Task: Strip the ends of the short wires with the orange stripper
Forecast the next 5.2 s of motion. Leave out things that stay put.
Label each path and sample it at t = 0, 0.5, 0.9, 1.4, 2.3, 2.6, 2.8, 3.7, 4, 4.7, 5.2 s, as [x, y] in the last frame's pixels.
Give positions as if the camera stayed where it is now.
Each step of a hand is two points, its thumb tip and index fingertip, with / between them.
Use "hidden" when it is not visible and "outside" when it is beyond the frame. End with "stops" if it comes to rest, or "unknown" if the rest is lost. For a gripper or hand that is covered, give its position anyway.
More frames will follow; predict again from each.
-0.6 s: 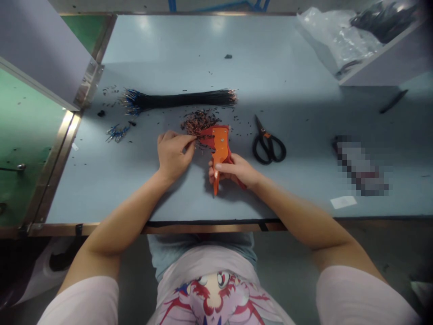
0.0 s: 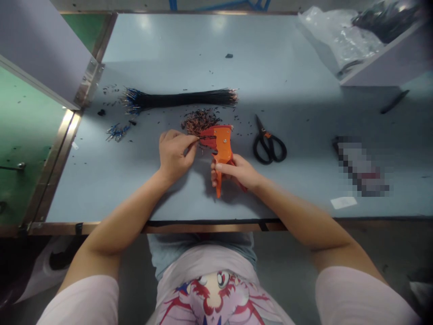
left hand: [195, 142]/[199, 142] [195, 143]/[198, 142] [195, 144]/[197, 144] [195, 144]/[196, 147] [195, 140]/[197, 137] [194, 139]/[194, 135] [194, 140]/[195, 138] [196, 142]/[197, 143] [195, 143]/[197, 143] [194, 147]/[197, 150] [194, 147]/[197, 150]
right hand: [214, 167]/[214, 167] [214, 167]/[217, 170] [212, 168]/[218, 175] [211, 171]/[220, 180] [212, 167]/[216, 169] [211, 169]/[211, 168] [212, 168]/[211, 167] [211, 177]/[211, 170] [211, 172]/[214, 173] [211, 173]/[220, 182] [212, 169]/[225, 180]

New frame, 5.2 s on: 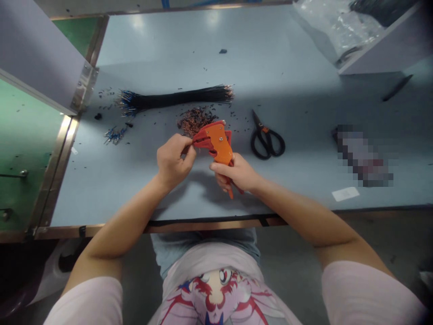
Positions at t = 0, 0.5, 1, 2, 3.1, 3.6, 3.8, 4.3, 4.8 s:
orange wire stripper: [223, 152] [223, 148] [218, 151] [218, 152] [220, 151] [222, 151] [223, 151] [223, 148] [227, 141]
left hand: [190, 146]/[193, 149] [191, 141]/[193, 141] [189, 139]/[190, 141] [192, 142]/[194, 144] [192, 141]/[194, 143] [192, 144]/[192, 146] [192, 144]/[192, 147] [192, 144]/[192, 146] [187, 142]/[185, 143]
right hand: [208, 167]/[222, 178] [213, 154]/[215, 159] [210, 166]/[210, 164] [210, 168]/[209, 167] [209, 166]/[215, 169] [212, 168]/[220, 176] [213, 168]/[222, 177] [215, 165]/[219, 171] [228, 147]/[217, 154]

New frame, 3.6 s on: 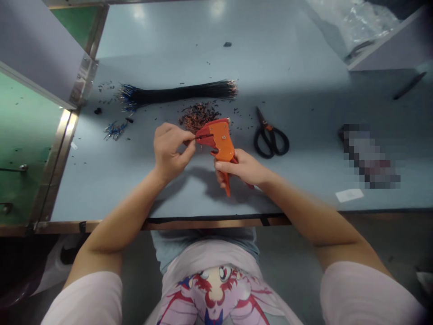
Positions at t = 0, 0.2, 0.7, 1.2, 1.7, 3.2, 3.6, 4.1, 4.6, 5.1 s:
orange wire stripper: [225, 149] [225, 148] [226, 145] [230, 138] [216, 153] [197, 160] [193, 179] [199, 178] stops
short dark wire: [195, 138] [195, 139] [195, 138] [189, 136] [174, 126] hidden hidden [204, 141] [195, 148] [190, 130]
left hand: [193, 141]/[194, 143] [193, 141]/[194, 144] [193, 141]/[194, 143] [189, 139]/[187, 140] [172, 127]/[172, 130] [154, 117]/[159, 118] [174, 117]/[174, 123] [203, 144]/[205, 146] [205, 146]/[203, 150] [191, 131]/[192, 134]
right hand: [214, 166]/[222, 174] [215, 166]/[223, 175] [217, 163]/[221, 169] [231, 144]/[219, 151] [214, 158]/[209, 162] [192, 175]/[202, 173] [192, 170]/[198, 166] [214, 143]/[209, 140] [216, 143]/[211, 144] [233, 134]/[225, 133]

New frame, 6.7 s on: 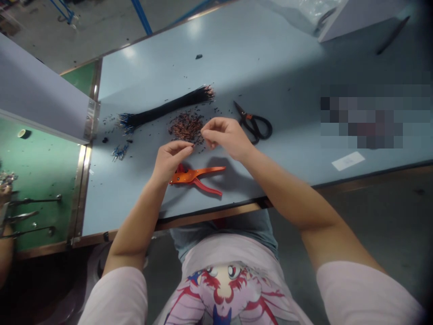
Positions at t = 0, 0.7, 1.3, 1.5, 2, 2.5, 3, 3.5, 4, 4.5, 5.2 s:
orange wire stripper: [194, 176] [192, 178] [200, 160] [199, 135] [201, 131] [207, 144] [210, 142] [208, 147] [209, 149] stops
short dark wire: [194, 145] [159, 125] [159, 126] [159, 124] [166, 132] [173, 140] [181, 141] [194, 149] [197, 152] stops
left hand: [193, 149]/[193, 147] [159, 131]/[158, 140] [159, 133]/[161, 138] [161, 133]/[163, 136] [172, 136]/[174, 140] [174, 138]/[176, 139] [182, 141]/[183, 141] [195, 148]/[199, 147] [196, 153]/[203, 150] stops
right hand: [201, 134]/[203, 136] [196, 189]/[197, 168] [201, 170]/[204, 165] [202, 139]/[197, 143] [204, 146]/[194, 142] [209, 161]/[202, 154] [211, 147]/[203, 147] [211, 153]/[201, 156] [213, 156]/[203, 159] [214, 156]/[205, 160] [212, 156]/[205, 162]

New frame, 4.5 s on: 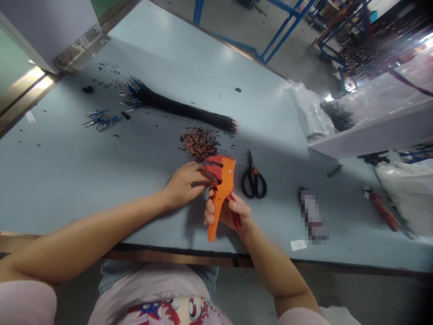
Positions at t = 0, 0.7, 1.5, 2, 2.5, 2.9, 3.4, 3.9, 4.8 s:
orange wire stripper: [223, 188] [224, 189] [226, 188] [225, 187] [225, 188] [227, 188] [228, 187] [225, 181] [229, 175]
short dark wire: [207, 182] [208, 183] [208, 183] [207, 183] [208, 184] [208, 184] [209, 181] [203, 179] [192, 161]
left hand: [208, 182]/[217, 184] [210, 183]/[217, 184] [209, 183]/[216, 183] [206, 182]/[216, 182] [209, 183]/[217, 184] [210, 183]/[217, 184] [210, 182]/[215, 181] [205, 180]/[211, 180] [198, 161]/[200, 160]
right hand: [231, 203]/[212, 195] [229, 201]/[212, 198] [228, 199]/[216, 200] [233, 201]/[214, 198] [228, 197]/[215, 199] [228, 197]/[217, 201] [228, 194]/[219, 201] [223, 183]/[217, 191] [238, 180]/[219, 179]

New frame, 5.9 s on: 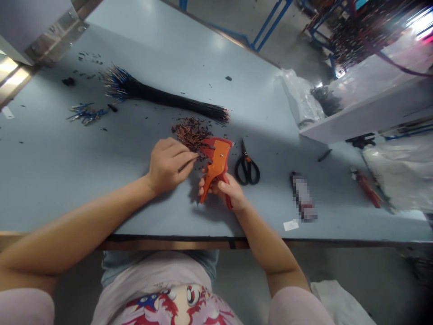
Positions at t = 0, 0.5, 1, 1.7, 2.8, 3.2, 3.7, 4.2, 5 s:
orange wire stripper: [217, 165] [221, 163] [233, 159] [218, 166] [217, 171] [219, 171] [218, 171] [219, 171] [222, 167]
short dark wire: [198, 156] [184, 143] [188, 142] [193, 145] [195, 151] [196, 151] [195, 151] [196, 150] [192, 151]
left hand: [194, 162]/[198, 158] [185, 141]/[184, 146] [190, 148]/[186, 152] [190, 147]/[191, 147] [192, 153]/[195, 152] stops
right hand: [220, 183]/[204, 172] [223, 177]/[209, 170] [237, 163]/[223, 161] [216, 186]/[205, 173] [215, 186]/[203, 180] [215, 183]/[207, 182] [214, 183]/[206, 182] [214, 183]/[208, 184] [219, 172]/[214, 179]

